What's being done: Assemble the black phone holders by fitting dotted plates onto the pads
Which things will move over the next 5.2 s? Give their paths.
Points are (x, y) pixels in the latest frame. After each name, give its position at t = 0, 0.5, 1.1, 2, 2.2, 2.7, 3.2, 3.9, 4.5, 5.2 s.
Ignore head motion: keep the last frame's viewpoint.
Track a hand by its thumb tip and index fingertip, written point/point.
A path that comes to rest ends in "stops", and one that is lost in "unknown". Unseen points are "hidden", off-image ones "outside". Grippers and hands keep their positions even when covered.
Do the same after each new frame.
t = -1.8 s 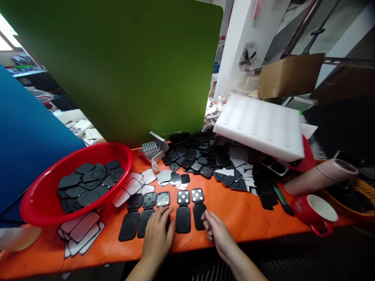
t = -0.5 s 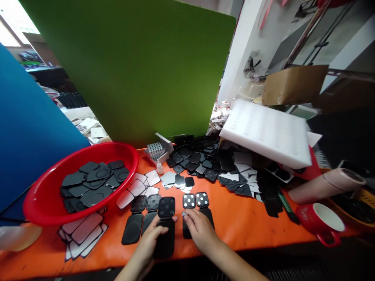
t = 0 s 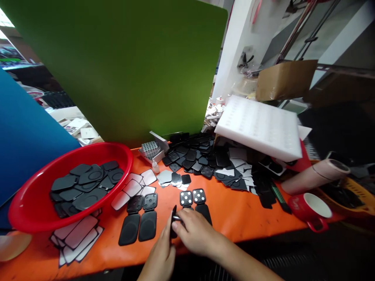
black hinged phone holder: (173, 222) (171, 224) (174, 225) (176, 232) (173, 237) (170, 232) (176, 241) (176, 225) (170, 227) (172, 210)
thin silver magnet stick: (176, 218) (175, 222) (178, 224) (182, 228) hidden hidden hidden hidden (195, 214) (206, 220)
left hand: (173, 244)/(174, 219) (174, 244)/(176, 216) (179, 230)/(181, 219) (175, 243)/(182, 226) (177, 241)/(180, 220) (173, 237)/(177, 222) (170, 248)/(181, 227) (177, 229)/(180, 217) (168, 215)/(169, 205) (157, 214)/(156, 204)
right hand: (177, 223)/(178, 223) (176, 222)/(174, 226) (175, 221)/(177, 230) (176, 228)/(181, 238) (174, 225)/(176, 235) (179, 224)/(181, 237) (181, 225)/(183, 237) (182, 217)/(181, 230) (194, 206)/(192, 215) (206, 208)/(203, 217)

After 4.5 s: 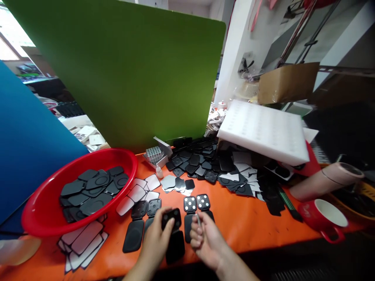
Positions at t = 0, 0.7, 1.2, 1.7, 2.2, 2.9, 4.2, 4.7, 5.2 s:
black hinged phone holder: (152, 220) (152, 220) (152, 220) (153, 218) (163, 238) (172, 238) (176, 244) (180, 251) (171, 244)
black hinged phone holder: (173, 233) (176, 217) stops
thin silver magnet stick: (199, 221) (211, 227) (199, 226) (186, 225) (171, 223) (176, 245) (180, 231) (188, 238) (181, 222)
left hand: (172, 221)/(173, 211) (161, 220)/(160, 210) (155, 232)/(151, 217) (155, 230)/(153, 214) (162, 245)/(168, 224) (175, 256)/(179, 241) (181, 250)/(178, 229) (180, 260)/(184, 240) (171, 230)/(179, 229)
right hand: (198, 212)/(196, 222) (210, 214)/(207, 224) (173, 226)/(173, 223) (174, 221)/(173, 221) (174, 226)/(171, 228) (167, 248)/(173, 250) (182, 233)/(181, 239) (180, 239)/(181, 246) (186, 222)/(178, 227)

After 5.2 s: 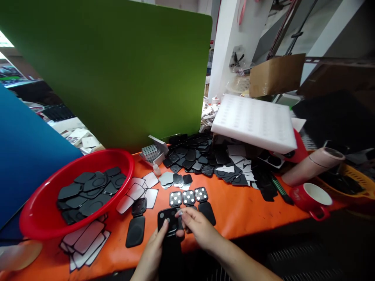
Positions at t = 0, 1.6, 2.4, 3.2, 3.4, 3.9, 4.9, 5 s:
black hinged phone holder: (138, 222) (138, 222) (138, 222) (138, 222) (136, 221) (136, 221) (167, 223) (165, 221)
black hinged phone holder: (171, 234) (162, 239) (148, 252) (154, 216) stops
thin silver magnet stick: (179, 213) hidden (170, 241) (185, 227) (178, 227) (177, 230) (171, 225) (168, 223)
left hand: (170, 221)/(178, 221) (166, 244)/(170, 226) (151, 244)/(156, 231) (148, 211)/(145, 201) (140, 225)/(128, 215) (142, 220)/(136, 216) (172, 235)/(172, 218) (172, 235)/(171, 216)
right hand: (183, 212)/(177, 219) (173, 222)/(173, 236) (168, 226)/(172, 243) (187, 214)/(181, 230) (178, 225)/(174, 233) (177, 232)/(172, 234) (165, 227)/(169, 229) (165, 224)/(168, 227)

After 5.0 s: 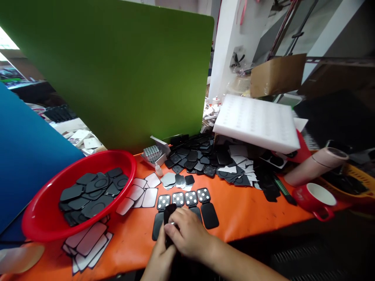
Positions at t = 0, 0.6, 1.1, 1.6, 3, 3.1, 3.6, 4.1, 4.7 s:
black hinged phone holder: (169, 222) (171, 219) (174, 231) (173, 239) (164, 238) (164, 239) (180, 261) (156, 247) (126, 253)
thin silver magnet stick: (173, 224) (173, 226) (177, 224) (180, 223) hidden hidden hidden hidden (229, 250)
left hand: (176, 236)/(175, 217) (177, 234)/(179, 219) (180, 235)/(171, 214) (180, 245)/(176, 222) (165, 224)/(168, 220) (166, 227)/(167, 221) (173, 265)/(182, 246) (150, 230)/(150, 223) (129, 228)/(127, 223)
right hand: (170, 225)/(172, 228) (171, 231)/(175, 232) (180, 214)/(178, 221) (176, 223)/(178, 229) (180, 218)/(176, 231) (176, 224)/(174, 238) (183, 227)/(178, 241) (219, 256)/(216, 261) (229, 250)/(234, 268)

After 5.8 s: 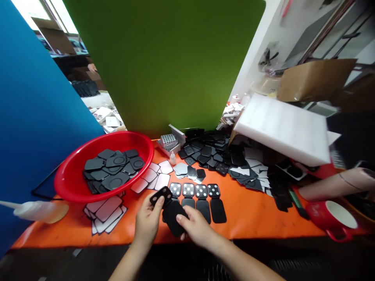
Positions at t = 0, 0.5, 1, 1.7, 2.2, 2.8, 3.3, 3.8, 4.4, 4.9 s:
black hinged phone holder: (169, 209) (172, 210) (171, 212) (147, 203) (157, 195) (156, 199) stops
black hinged phone holder: (216, 203) (216, 203) (216, 203) (216, 203) (218, 202) (209, 228) (208, 227) (209, 226) (227, 210) (227, 207)
left hand: (164, 198)/(163, 192) (167, 198)/(167, 192) (167, 197)/(167, 192) (154, 185)/(151, 180) (167, 197)/(166, 189) (208, 229)/(211, 220) (207, 228)/(209, 218) (209, 237)/(210, 236) (212, 230)/(214, 223) (206, 233)/(212, 217)
right hand: (178, 216)/(177, 219) (182, 220)/(181, 223) (181, 221)/(178, 223) (210, 214)/(209, 212) (218, 206)/(222, 198) (216, 209)/(210, 202) (213, 214)/(209, 207) (214, 200)/(210, 203) (224, 191)/(222, 192) (202, 190)/(205, 185)

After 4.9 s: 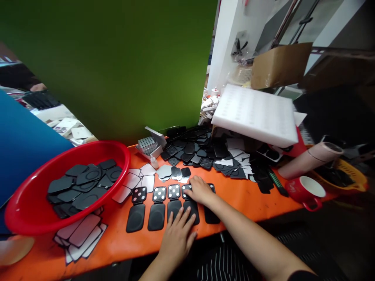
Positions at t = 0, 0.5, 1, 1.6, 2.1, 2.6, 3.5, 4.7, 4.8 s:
black hinged phone holder: (174, 204) (174, 204) (174, 204) (174, 204) (175, 204) (178, 220) stops
black hinged phone holder: (189, 203) (190, 209) (190, 212) (191, 207) (183, 203) stops
left hand: (192, 233)/(197, 216) (185, 222)/(187, 218) (185, 223)/(187, 219) (179, 225)/(179, 212) (175, 228)/(176, 214) (173, 226)/(177, 223) stops
right hand: (185, 191)/(189, 185) (190, 202)/(190, 199) (190, 201)/(193, 202) (189, 193)/(191, 187) (170, 195)/(175, 186) (176, 216)/(179, 210) (177, 209)/(180, 210) (178, 203)/(180, 209) (178, 201)/(180, 208)

